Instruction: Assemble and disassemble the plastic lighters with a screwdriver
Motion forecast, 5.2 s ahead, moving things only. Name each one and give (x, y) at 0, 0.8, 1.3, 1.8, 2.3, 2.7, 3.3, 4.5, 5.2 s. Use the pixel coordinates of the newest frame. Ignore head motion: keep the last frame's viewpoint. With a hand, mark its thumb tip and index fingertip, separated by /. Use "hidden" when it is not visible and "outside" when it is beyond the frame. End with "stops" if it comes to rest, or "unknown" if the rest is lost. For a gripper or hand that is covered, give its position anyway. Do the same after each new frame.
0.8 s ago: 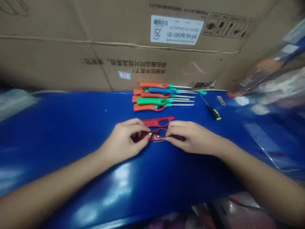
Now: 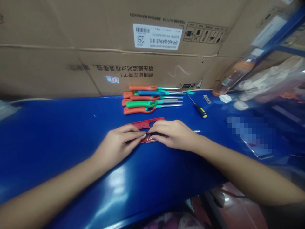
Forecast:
left hand: (143, 138)/(147, 136) (144, 142)/(148, 133) (147, 145)/(147, 135) (147, 144)/(149, 137) (148, 145)/(148, 142) (139, 146)/(139, 142) (137, 145)/(147, 141) (143, 153)/(149, 149) (142, 152)/(151, 147)
right hand: (153, 137)/(150, 134) (154, 135)/(149, 135) (157, 135)/(148, 137) (161, 131)/(152, 130) (156, 137)/(159, 138) (157, 145)/(155, 144) (159, 141)/(156, 142) (159, 144)/(158, 146) (160, 142)/(158, 145)

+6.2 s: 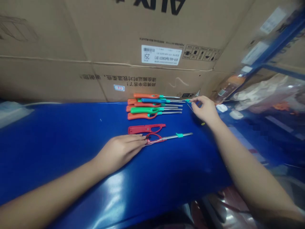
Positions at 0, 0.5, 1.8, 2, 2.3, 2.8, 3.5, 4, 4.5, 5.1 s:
open red lighter body with metal nozzle: (153, 139) (153, 139) (151, 141) (152, 142) (151, 145) (150, 147) stops
teal plastic trigger: (188, 101) (189, 101) (159, 129) (158, 129) (154, 140) (152, 144) stops
right hand: (193, 104)/(190, 103) (191, 103)/(189, 102) (166, 130)/(167, 132) (162, 131)/(165, 131) (160, 141)/(162, 142) (158, 145)/(160, 148) (158, 147)/(161, 150) (160, 146)/(161, 149) (158, 145)/(159, 148) (159, 145)/(158, 148)

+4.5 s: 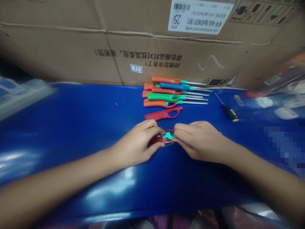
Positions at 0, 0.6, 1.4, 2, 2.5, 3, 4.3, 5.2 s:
left hand: (164, 141)/(165, 137) (163, 141)/(165, 134) (164, 139)/(166, 135) (164, 138)/(166, 134) (161, 142)/(168, 134) (166, 146)/(166, 136) stops
right hand: (177, 139)/(178, 142) (179, 138)/(177, 141) (171, 141)/(171, 143) (171, 140)/(173, 142) (172, 143)/(172, 143) (175, 147)/(169, 146) (179, 148)/(178, 149) (178, 146)/(174, 146)

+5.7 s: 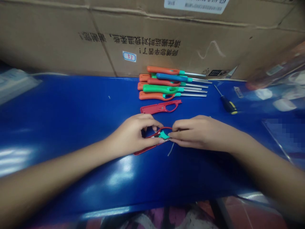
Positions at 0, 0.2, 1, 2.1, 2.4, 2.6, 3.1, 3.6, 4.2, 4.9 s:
open red lighter body with metal nozzle: (161, 136) (161, 136) (161, 137) (163, 128) (165, 128) (165, 126) (171, 126) (173, 127) (168, 127) (162, 127)
teal plastic trigger: (163, 135) (164, 135) (164, 136) (166, 129) (168, 125) (166, 124) (169, 124) (170, 125) (168, 124) (165, 124)
small clear gas tank: (238, 92) (238, 92) (238, 92) (238, 92) (238, 92) (238, 92) (238, 92) (238, 87) (166, 120) (149, 108)
left hand: (164, 141)/(164, 130) (164, 141)/(165, 129) (164, 142)/(166, 130) (164, 133)/(167, 122) (160, 135)/(169, 124) (158, 132)/(165, 126) (158, 131)/(166, 125) (159, 132)/(164, 126) (165, 130)/(169, 123) (156, 114)/(150, 109)
right hand: (176, 142)/(170, 140) (175, 142)/(173, 140) (175, 142)/(175, 143) (175, 132)/(177, 136) (176, 127)/(171, 128) (173, 128)/(170, 128) (181, 105)/(181, 108) (233, 92)/(232, 88) (163, 129)/(166, 128) (169, 132)/(168, 133)

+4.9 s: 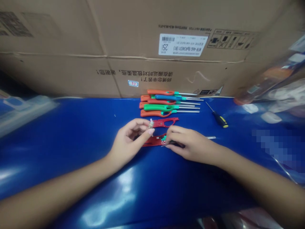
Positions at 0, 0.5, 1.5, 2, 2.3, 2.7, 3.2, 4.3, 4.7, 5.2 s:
small clear gas tank: (150, 126) (149, 132) (155, 138) stops
left hand: (155, 130)/(151, 126) (156, 134)/(156, 128) (158, 137)/(164, 138) (158, 138)/(165, 139) (158, 139)/(164, 140) (159, 139)/(165, 140) (159, 140)/(165, 141) (160, 141)/(165, 142) (160, 141)/(165, 141) (160, 138)/(162, 134)
right hand: (168, 146)/(167, 147) (165, 142)/(170, 139) (165, 142)/(167, 141) (166, 140)/(167, 140) (166, 140)/(167, 140) (166, 140)/(168, 141) (166, 141)/(168, 141) (165, 141)/(167, 141) (165, 141)/(167, 142) (164, 136)/(171, 141)

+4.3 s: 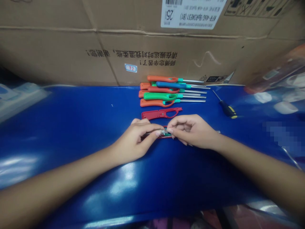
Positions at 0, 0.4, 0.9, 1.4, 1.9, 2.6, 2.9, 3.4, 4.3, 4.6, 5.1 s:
small clear gas tank: (156, 132) (156, 132) (156, 130) (156, 129) (156, 129) (155, 130) (156, 131) (156, 130) (150, 134) (151, 134) (154, 133)
left hand: (161, 133)/(167, 134) (161, 133)/(167, 133) (161, 129)/(164, 126) (161, 130)/(163, 128) (161, 130)/(163, 130) (160, 130)/(162, 130) (161, 132)/(163, 130) (161, 133)/(162, 130) (153, 136)/(155, 135) (155, 135)/(158, 135) (151, 135)/(156, 134)
right hand: (167, 133)/(170, 133) (167, 132)/(169, 133) (166, 128)/(174, 133) (168, 127)/(167, 129) (167, 130)/(168, 131) (166, 129)/(167, 132) (167, 128)/(167, 130) (166, 129)/(169, 131) (169, 124)/(169, 129) stops

